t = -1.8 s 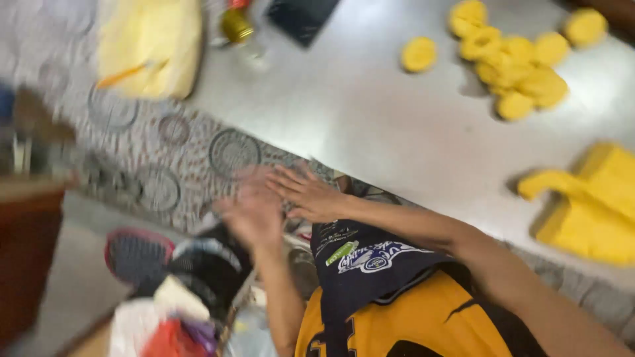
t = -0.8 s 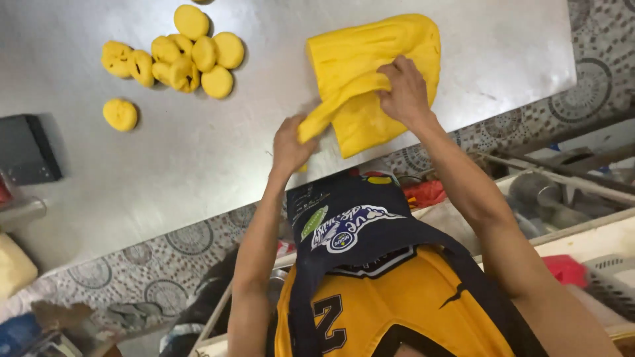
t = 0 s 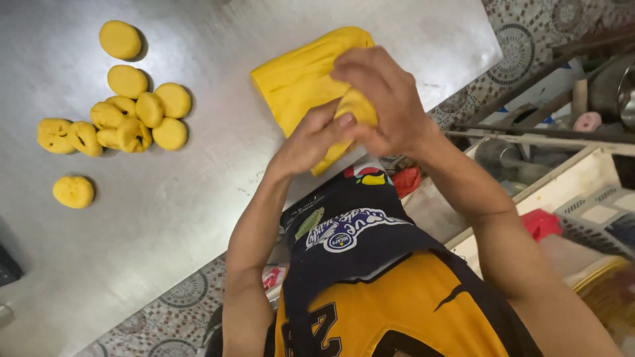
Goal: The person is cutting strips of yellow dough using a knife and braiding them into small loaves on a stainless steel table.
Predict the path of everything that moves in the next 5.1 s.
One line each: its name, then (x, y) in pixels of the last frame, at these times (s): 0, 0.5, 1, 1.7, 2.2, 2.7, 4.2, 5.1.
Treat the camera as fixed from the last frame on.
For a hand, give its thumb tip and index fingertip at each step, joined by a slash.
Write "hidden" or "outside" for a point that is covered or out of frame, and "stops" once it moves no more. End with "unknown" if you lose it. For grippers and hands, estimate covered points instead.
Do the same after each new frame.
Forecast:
long yellow dough strip: (349, 117) (317, 91) (340, 93) (331, 69) (382, 96) (348, 59) (347, 84) (315, 83)
left hand: (350, 121)/(354, 124) (346, 64)/(333, 55) (352, 92)/(352, 79) (356, 35)/(322, 20) (400, 57)/(393, 55) (366, 36)/(315, 14) (370, 50)/(363, 51) (351, 61)/(320, 50)
right hand: (344, 124)/(337, 90) outside (348, 73)/(348, 54) outside (376, 50)/(386, 46) unknown

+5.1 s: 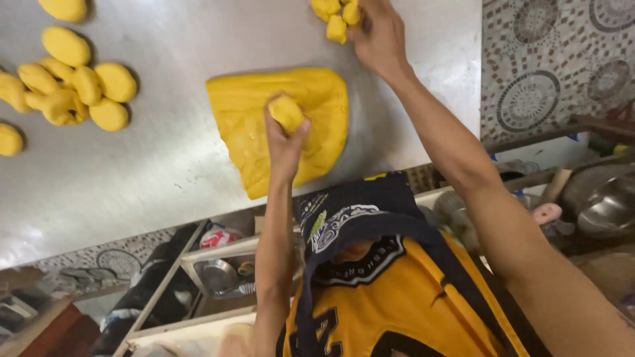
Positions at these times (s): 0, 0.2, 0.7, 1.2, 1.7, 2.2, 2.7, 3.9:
long yellow dough strip: (288, 114) (322, 113) (351, 157) (346, 113) (332, 126) (366, 146) (325, 104) hidden
left hand: (313, 131)/(287, 101) (331, 129)/(283, 81) (359, 147)/(361, 152) (352, 130)/(349, 105) (347, 141)/(341, 121) (373, 140)/(372, 150) (333, 121)/(299, 69) (251, 172)/(260, 171)
right hand: (350, 44)/(365, 10) (327, 100)/(326, 61) (365, 78)/(387, 91) (341, 111)/(343, 101) (386, 30)/outside (355, 136)/(353, 125) (391, 18)/outside outside

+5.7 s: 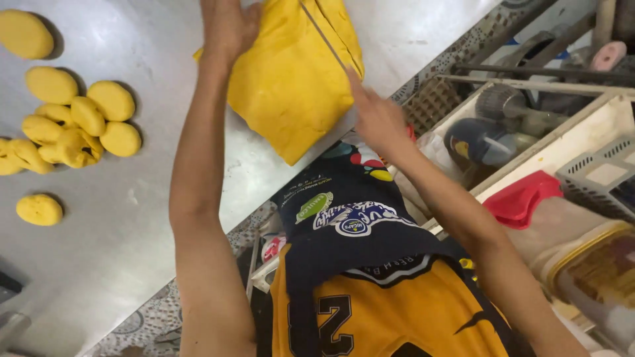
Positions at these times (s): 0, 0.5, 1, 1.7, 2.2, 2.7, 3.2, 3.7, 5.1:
knife with orange handle: (337, 58) (286, 0) (376, 152) (287, 69) stops
short yellow dough strip: (346, 35) (346, 35) (346, 35) (374, 12) (385, 26) (392, 49) (393, 58) (369, 17) outside
right hand: (371, 117)/(350, 72) (314, 45)/outside (393, 190)/(381, 156) (394, 9)/outside outside (395, 51)/(400, 32) (356, 7)/outside (360, 36)/(357, 18) outside

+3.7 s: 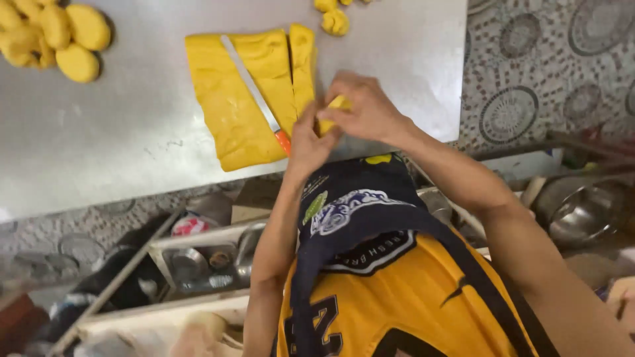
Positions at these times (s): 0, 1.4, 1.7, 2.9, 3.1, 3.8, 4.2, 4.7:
short yellow dough strip: (332, 112) (342, 96) (375, 83) (394, 117) (345, 53) hidden hidden hidden
thick yellow dough strip: (303, 71) (303, 71) (303, 71) (303, 71) (303, 71) (317, 116) (362, 192) (387, 132)
left hand: (341, 131)/(320, 100) (363, 114)/(346, 78) (373, 103)/(363, 76) (396, 113)/(403, 110) (365, 65)/(352, 56) (359, 129)/(354, 109) (398, 177)/(390, 130) (394, 126)/(394, 124)
right hand: (321, 119)/(325, 106) (366, 40)/(379, 5) (360, 87)/(367, 76) (398, 59)/(421, 56) (402, 27)/outside (387, 146)/(394, 111) (375, 177)/(369, 140) (397, 111)/(411, 97)

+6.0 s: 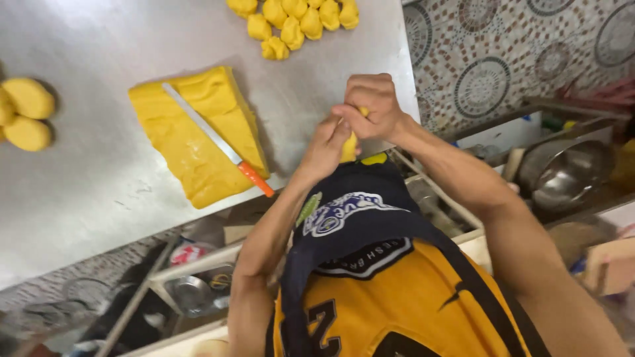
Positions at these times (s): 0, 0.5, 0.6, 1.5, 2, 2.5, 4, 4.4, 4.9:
thick yellow dough strip: (350, 139) (326, 82) (329, 88) (291, 113) (326, 104) (298, 109) (274, 108) stops
left hand: (346, 125)/(354, 129) (333, 96)/(283, 43) (336, 109)/(329, 102) (339, 118)/(316, 78) (427, 90)/(418, 65) (329, 114)/(321, 88) (154, 160)/(150, 150) (104, 157)/(108, 151) (106, 155)/(112, 151)
right hand: (332, 100)/(354, 111) (320, 102)/(320, 82) (318, 88)/(324, 75) (388, 14)/outside unknown

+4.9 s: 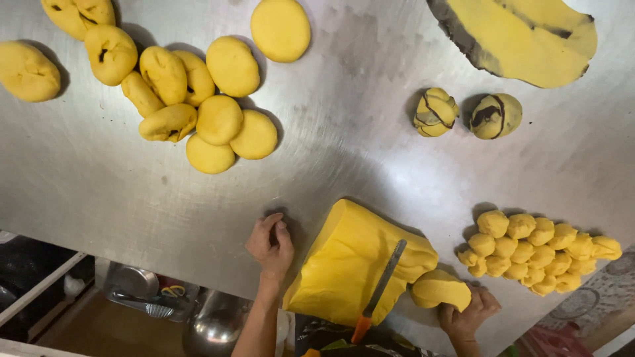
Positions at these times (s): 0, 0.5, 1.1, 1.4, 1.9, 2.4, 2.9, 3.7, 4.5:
thick yellow dough strip: (440, 291) (440, 291) (440, 291) (440, 291) (440, 291) (440, 291) (442, 290) outside (422, 336)
left hand: (278, 221)/(281, 216) (276, 221)/(280, 217) (276, 221)/(281, 216) (277, 220)/(281, 216) (277, 220)/(282, 216) (276, 220)/(281, 214) (297, 260)/(302, 253) outside (438, 321)/(440, 314)
right hand: (456, 297)/(466, 284) (454, 295)/(466, 284) (454, 298)/(467, 285) (457, 298)/(467, 285) (454, 298)/(469, 284) (456, 298)/(460, 284) (446, 310)/(478, 298) outside (443, 339)/(438, 312)

